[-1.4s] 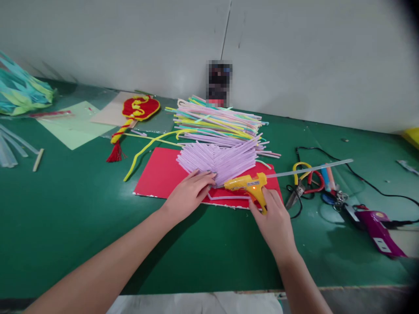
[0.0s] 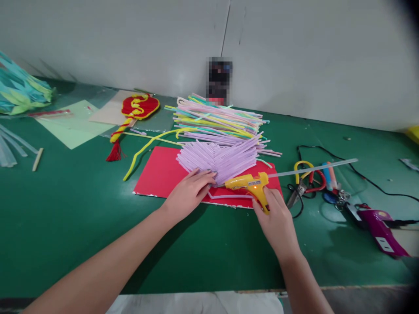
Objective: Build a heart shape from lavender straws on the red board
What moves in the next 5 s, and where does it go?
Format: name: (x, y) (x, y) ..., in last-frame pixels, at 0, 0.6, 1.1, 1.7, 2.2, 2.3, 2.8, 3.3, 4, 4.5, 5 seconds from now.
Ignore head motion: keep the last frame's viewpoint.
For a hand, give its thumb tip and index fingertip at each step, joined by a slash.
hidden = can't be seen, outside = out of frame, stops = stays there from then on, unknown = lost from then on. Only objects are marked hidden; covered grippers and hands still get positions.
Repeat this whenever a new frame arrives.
yellow hot glue gun: (254, 184) (259, 182) (264, 181) (266, 181) (267, 180) (267, 180) (262, 181) (265, 180) (270, 181) (273, 180) (275, 179)
bent lavender straw: (223, 196) (226, 196) (230, 194) (234, 193) (235, 192) (235, 192) (232, 194) (234, 192) (236, 191) (238, 192) (240, 191)
right hand: (256, 200)/(258, 186) (259, 199)/(263, 185) (264, 198)/(266, 184) (267, 197)/(270, 183) (267, 197)/(272, 184) (267, 197)/(271, 184) (264, 197)/(266, 184) (266, 197)/(269, 183) (270, 197)/(273, 184) (273, 196)/(275, 183) (274, 196)/(277, 183)

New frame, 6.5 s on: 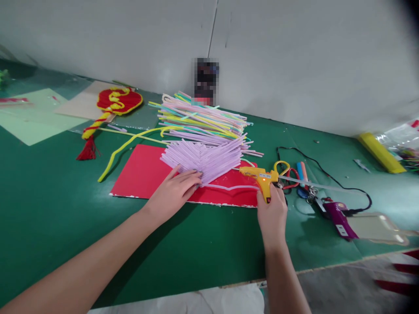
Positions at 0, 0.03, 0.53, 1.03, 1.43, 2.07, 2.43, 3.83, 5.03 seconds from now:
yellow hot glue gun: (264, 177) (264, 177) (262, 177) (262, 177) (290, 165) (285, 164) (279, 164) stops
bent lavender straw: (231, 188) (231, 188) (230, 187) (226, 197) (226, 217) (218, 207) (217, 206) (210, 187) (209, 188)
left hand: (197, 186)/(201, 185) (197, 186)/(201, 185) (196, 186)/(202, 184) (192, 182)/(199, 180) (189, 187)/(198, 192) (182, 183)/(192, 186) (184, 184)/(193, 184) (201, 191)/(202, 183) (195, 188)/(198, 187)
right hand: (261, 191)/(264, 181) (261, 191)/(264, 181) (259, 192)/(262, 182) (251, 191)/(262, 184) (277, 171)/(285, 176) (275, 168)/(280, 171) (266, 167)/(266, 166) (224, 179)/(221, 184) (226, 180)/(222, 184)

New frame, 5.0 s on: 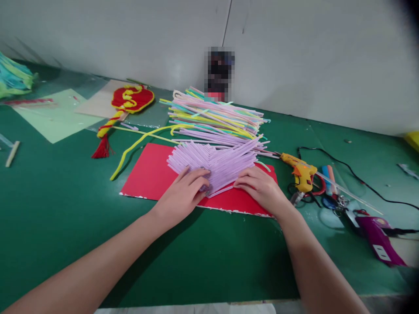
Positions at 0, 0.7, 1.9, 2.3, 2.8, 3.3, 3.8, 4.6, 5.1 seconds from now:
right hand: (238, 184)/(233, 187) (237, 183)/(231, 186) (247, 175)/(245, 176) (248, 175)/(245, 177) (255, 171)/(248, 171) (247, 171)/(243, 172) (230, 185)/(225, 186) stops

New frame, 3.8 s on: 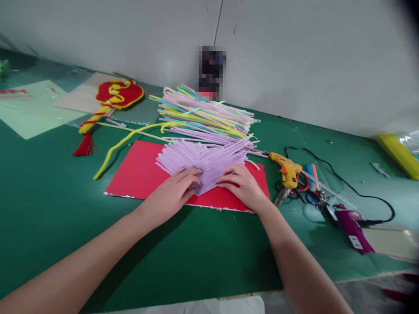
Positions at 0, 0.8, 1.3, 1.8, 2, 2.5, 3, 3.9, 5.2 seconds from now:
right hand: (220, 184)/(216, 184) (220, 182)/(216, 184) (219, 183)/(216, 184) (219, 183)/(216, 184) (219, 183)/(216, 184) (219, 183)/(215, 183) (219, 183)/(216, 184) (219, 183)/(216, 183) (212, 189)/(207, 186)

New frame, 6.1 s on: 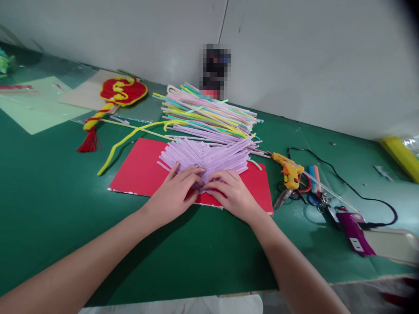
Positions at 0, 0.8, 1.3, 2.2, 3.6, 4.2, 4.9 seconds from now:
right hand: (210, 191)/(203, 190) (211, 190)/(204, 190) (210, 190)/(205, 187) (210, 191)/(205, 188) (221, 183)/(216, 183) (217, 184)/(213, 185) (216, 187)/(214, 184)

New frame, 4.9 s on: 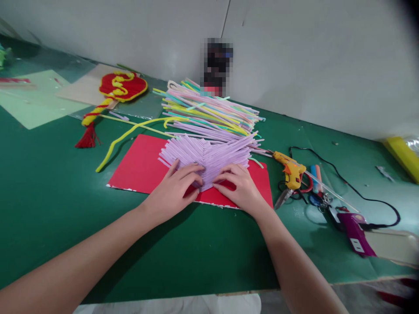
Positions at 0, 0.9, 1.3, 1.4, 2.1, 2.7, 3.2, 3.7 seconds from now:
right hand: (216, 185)/(214, 182) (218, 182)/(214, 183) (217, 184)/(214, 183) (216, 184)/(214, 183) (221, 181)/(217, 181) (225, 179)/(221, 180) stops

